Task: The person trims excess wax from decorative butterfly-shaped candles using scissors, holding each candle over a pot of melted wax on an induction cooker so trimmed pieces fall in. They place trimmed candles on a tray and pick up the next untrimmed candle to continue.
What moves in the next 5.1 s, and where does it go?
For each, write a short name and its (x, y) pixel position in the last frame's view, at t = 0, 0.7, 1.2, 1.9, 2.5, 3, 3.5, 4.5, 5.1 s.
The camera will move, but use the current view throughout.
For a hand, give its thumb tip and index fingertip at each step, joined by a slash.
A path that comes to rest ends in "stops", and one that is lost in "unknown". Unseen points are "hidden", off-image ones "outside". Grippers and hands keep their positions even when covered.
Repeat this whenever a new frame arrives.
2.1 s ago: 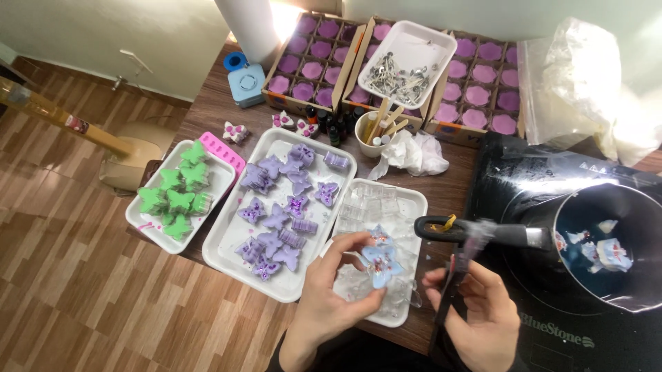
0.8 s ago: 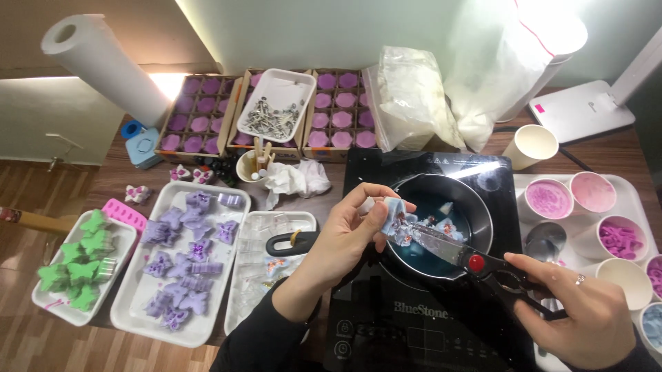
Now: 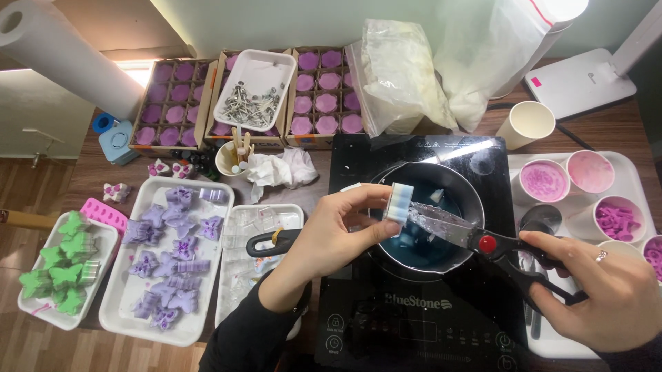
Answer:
black scissors with red pivot: (487, 244) (487, 243) (480, 242) (470, 239) (470, 241) (479, 245) (490, 244) (521, 253) (493, 251)
clear butterfly candle mold: (398, 204) (401, 206) (401, 205) (398, 209) (406, 208) (408, 205) (413, 210) (399, 205) (407, 208)
left hand: (397, 229)/(400, 193) (398, 229)/(406, 178) (398, 229)/(405, 179) (395, 223)/(410, 198) (396, 216)/(407, 197) (399, 210)/(410, 189) (409, 215)/(418, 194) (401, 222)/(402, 187) (410, 228)/(412, 187)
right hand: (536, 282)/(527, 231) (542, 281)/(529, 229) (531, 276)/(519, 227) (518, 273)/(505, 227) (502, 275)/(496, 233) (496, 289)/(499, 241) (539, 298)/(530, 238) (581, 311)/(569, 244) (534, 295)/(535, 240)

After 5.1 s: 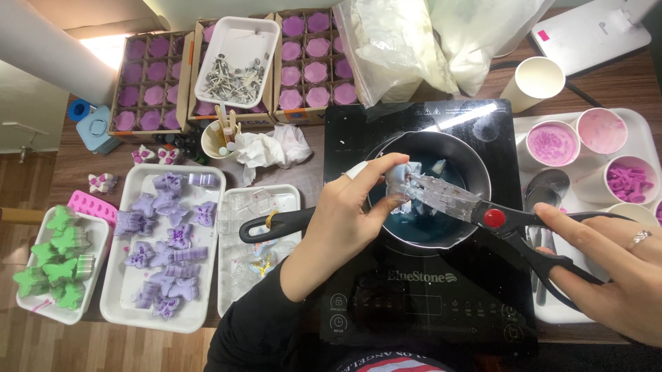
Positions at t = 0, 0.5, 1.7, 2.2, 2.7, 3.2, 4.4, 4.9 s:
black scissors with red pivot: (494, 218) (483, 217) (494, 216) (474, 228) (463, 216) (434, 230) (374, 274) (374, 274)
clear butterfly candle mold: (401, 180) (402, 187) (395, 176) (393, 178) (385, 181) (398, 196) (425, 223) (412, 219)
light blue butterfly wax piece: hidden hidden hidden (405, 171) (404, 175) (413, 195) (442, 226) (432, 222)
left hand: (406, 202)/(405, 157) (398, 197)/(409, 160) (393, 191)/(398, 154) (402, 194)/(390, 163) (404, 199)/(388, 161) (415, 217)/(395, 174) (437, 249)/(434, 199) (424, 246)/(427, 193)
right hand: (538, 260)/(539, 204) (548, 267)/(528, 202) (535, 263)/(528, 212) (517, 280)/(507, 245) (495, 264)/(488, 248) (464, 276)/(458, 262) (475, 268)/(471, 249) (447, 237)/(441, 215)

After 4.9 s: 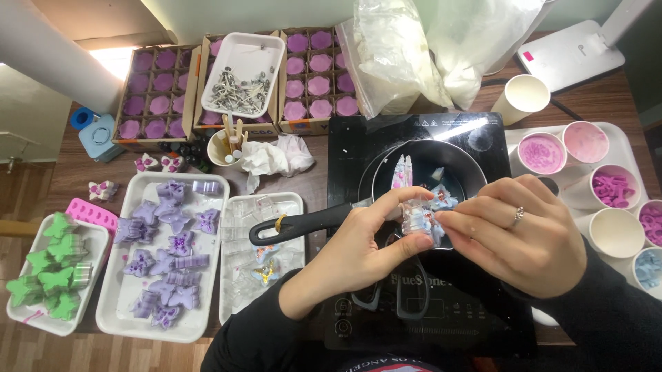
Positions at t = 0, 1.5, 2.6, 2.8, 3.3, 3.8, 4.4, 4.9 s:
black scissors with red pivot: (398, 263) (398, 263) (418, 205) (424, 183) (460, 182) (472, 227) (468, 238) (477, 233)
clear butterfly candle mold: (418, 219) (409, 212) (440, 197) (449, 197) (406, 191) (395, 187) (401, 200) (410, 195)
light blue butterfly wax piece: (437, 222) (454, 190) hidden hidden hidden hidden hidden hidden
left hand: (430, 244)/(432, 195) (414, 230)/(417, 188) (446, 223)/(434, 173) (458, 223)/(445, 163) (419, 215)/(404, 172) (396, 202)/(396, 163) (394, 211)/(408, 179) (403, 209)/(422, 180)
right hand: (451, 237)/(445, 215) (479, 193)/(482, 181) (452, 237)/(420, 226) (445, 239)/(423, 246) (478, 255)/(455, 247) (529, 286)/(525, 268) (525, 290)/(526, 273) (526, 285)/(529, 266)

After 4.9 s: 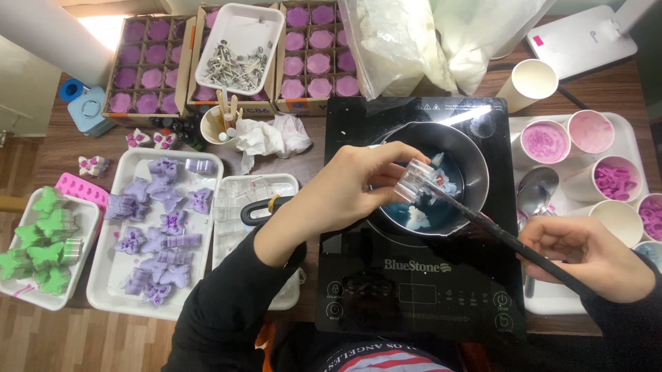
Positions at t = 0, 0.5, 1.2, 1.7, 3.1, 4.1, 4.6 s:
black scissors with red pivot: (481, 220) (480, 221) (486, 208) (492, 209) (336, 239) (294, 246) (298, 252)
clear butterfly candle mold: (414, 180) (407, 186) (425, 187) (423, 184) hidden hidden hidden
left hand: (405, 194)/(427, 164) (394, 199)/(417, 169) (406, 197)/(415, 171) (410, 195)/(420, 163) (225, 286)/(202, 259) (251, 247)/(231, 228) (259, 226)/(259, 221)
right hand: (526, 276)/(530, 256) (533, 271)/(533, 255) (536, 267)/(547, 260) (537, 267)/(548, 263) (340, 290)/(343, 267) (305, 290)/(310, 268) (308, 293)/(316, 268)

